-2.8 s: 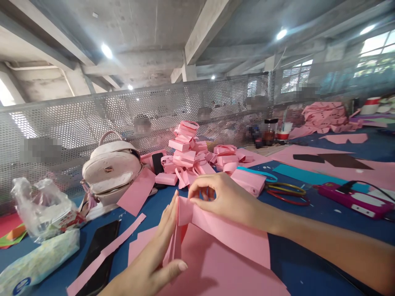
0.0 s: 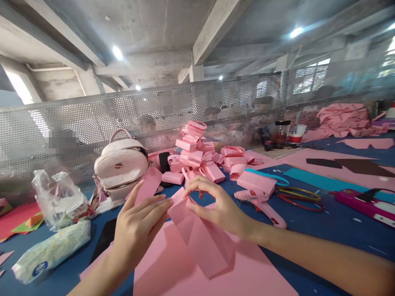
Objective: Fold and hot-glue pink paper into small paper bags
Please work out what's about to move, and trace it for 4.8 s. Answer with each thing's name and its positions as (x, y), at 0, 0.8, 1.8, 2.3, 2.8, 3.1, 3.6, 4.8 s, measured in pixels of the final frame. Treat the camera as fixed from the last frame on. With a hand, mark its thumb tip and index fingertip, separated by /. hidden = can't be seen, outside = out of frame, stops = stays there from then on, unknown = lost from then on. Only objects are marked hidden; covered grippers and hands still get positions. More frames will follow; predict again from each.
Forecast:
folded pink paper bag: (194, 230) (187, 230) (183, 224) (184, 222) (183, 224) (180, 226) (181, 226) (184, 227)
left hand: (166, 206)/(174, 203) (164, 213)/(172, 216) (164, 212)/(171, 215) (166, 213)/(173, 216) (168, 216)/(175, 221) (168, 219)/(175, 223) (164, 212)/(172, 215) (166, 213)/(173, 219)
right hand: (188, 202)/(185, 199) (188, 206)/(189, 207) (190, 208)/(191, 208) (193, 210)/(192, 209) (189, 216)/(188, 216) (183, 223)/(182, 218) (190, 209)/(191, 208) (192, 197)/(197, 203)

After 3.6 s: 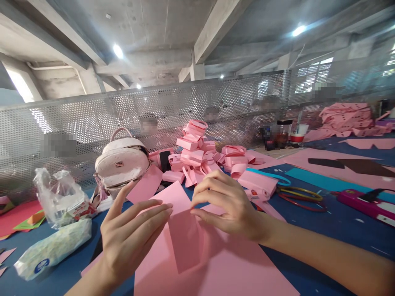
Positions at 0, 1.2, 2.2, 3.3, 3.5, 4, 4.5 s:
folded pink paper bag: (183, 225) (185, 226) (185, 234) (189, 237) (189, 235) (184, 224) (190, 224)
left hand: (166, 211)/(173, 214) (167, 212)/(175, 218) (172, 218)/(175, 228) (172, 223)/(175, 231) (172, 220)/(176, 228) (160, 204)/(166, 214) (167, 209)/(171, 217)
right hand: (192, 208)/(193, 207) (194, 196)/(199, 202) (182, 228)/(182, 225) (180, 231)/(180, 229) (185, 220)/(186, 223) (196, 193)/(198, 197) (191, 203)/(192, 203)

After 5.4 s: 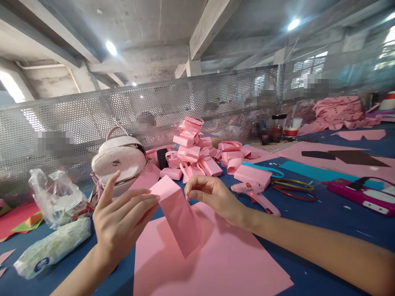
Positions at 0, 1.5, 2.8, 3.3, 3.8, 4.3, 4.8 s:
folded pink paper bag: (177, 215) (178, 220) hidden (180, 250) (187, 235) (181, 236) (179, 198)
left hand: (153, 196)/(158, 205) (155, 193)/(160, 197) unknown
right hand: (185, 194)/(188, 196) (258, 234)/(262, 254) (202, 196)/(199, 202) (191, 211)/(188, 199) (204, 202)/(198, 200) (201, 209)/(202, 208) (201, 207)/(199, 205)

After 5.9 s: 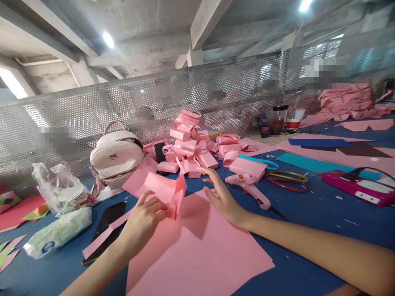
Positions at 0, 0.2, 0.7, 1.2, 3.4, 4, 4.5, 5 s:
folded pink paper bag: (159, 192) (179, 205) (179, 208) (178, 209) (180, 207) (177, 213) stops
left hand: (160, 208)/(171, 218) (164, 210)/(171, 212) (176, 245)/(185, 232) (176, 241)/(184, 232) unknown
right hand: (204, 186)/(198, 171) (208, 187)/(202, 196) (194, 233)/(187, 224) (190, 233)/(184, 225) (191, 218)/(190, 224) (186, 230)/(184, 235) (192, 238)/(177, 241) (197, 237)/(181, 238)

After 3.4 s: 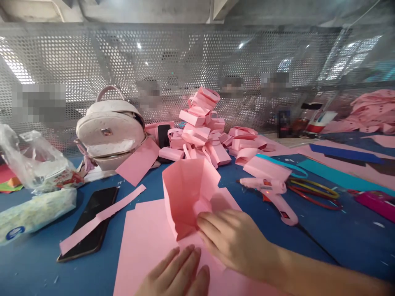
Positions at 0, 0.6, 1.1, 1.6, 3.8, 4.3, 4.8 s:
folded pink paper bag: (190, 212) (187, 220) (189, 220) (191, 223) (193, 214) (187, 204) (183, 208)
pink hot glue gun: (270, 192) (270, 192) (270, 192) (270, 192) (294, 200) (216, 225) (194, 210)
right hand: (205, 231)/(202, 237) (196, 243)/(191, 247) (205, 257)/(183, 256) (213, 260)/(189, 255) (299, 215)/(284, 209) (228, 241)/(219, 237) (200, 225)/(192, 218)

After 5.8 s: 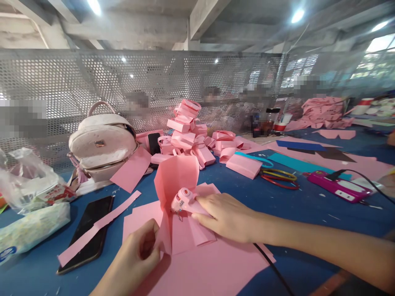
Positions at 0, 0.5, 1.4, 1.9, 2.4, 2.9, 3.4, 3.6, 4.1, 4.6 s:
folded pink paper bag: (173, 207) (178, 209) (185, 205) (187, 203) (191, 205) (183, 203) (185, 207) (187, 208) (189, 206) (182, 207)
pink hot glue gun: (188, 203) (193, 201) (219, 201) (217, 198) (209, 198) (199, 198) (198, 199) (197, 201) (197, 200) (193, 202)
left hand: (168, 243)/(160, 249) (165, 248)/(160, 246) (186, 252)/(189, 242) (212, 253)/(207, 223) (242, 281)/(228, 224) (227, 289)/(215, 236) (221, 284)/(211, 239) stops
right hand: (195, 211)/(200, 218) (197, 208)/(187, 209) (228, 213)/(208, 197) (225, 208)/(210, 198) (218, 200)/(220, 209) (205, 199)/(208, 207) (208, 203)/(206, 206) (216, 209)/(214, 214) (214, 207)/(215, 212) (204, 205)/(208, 210)

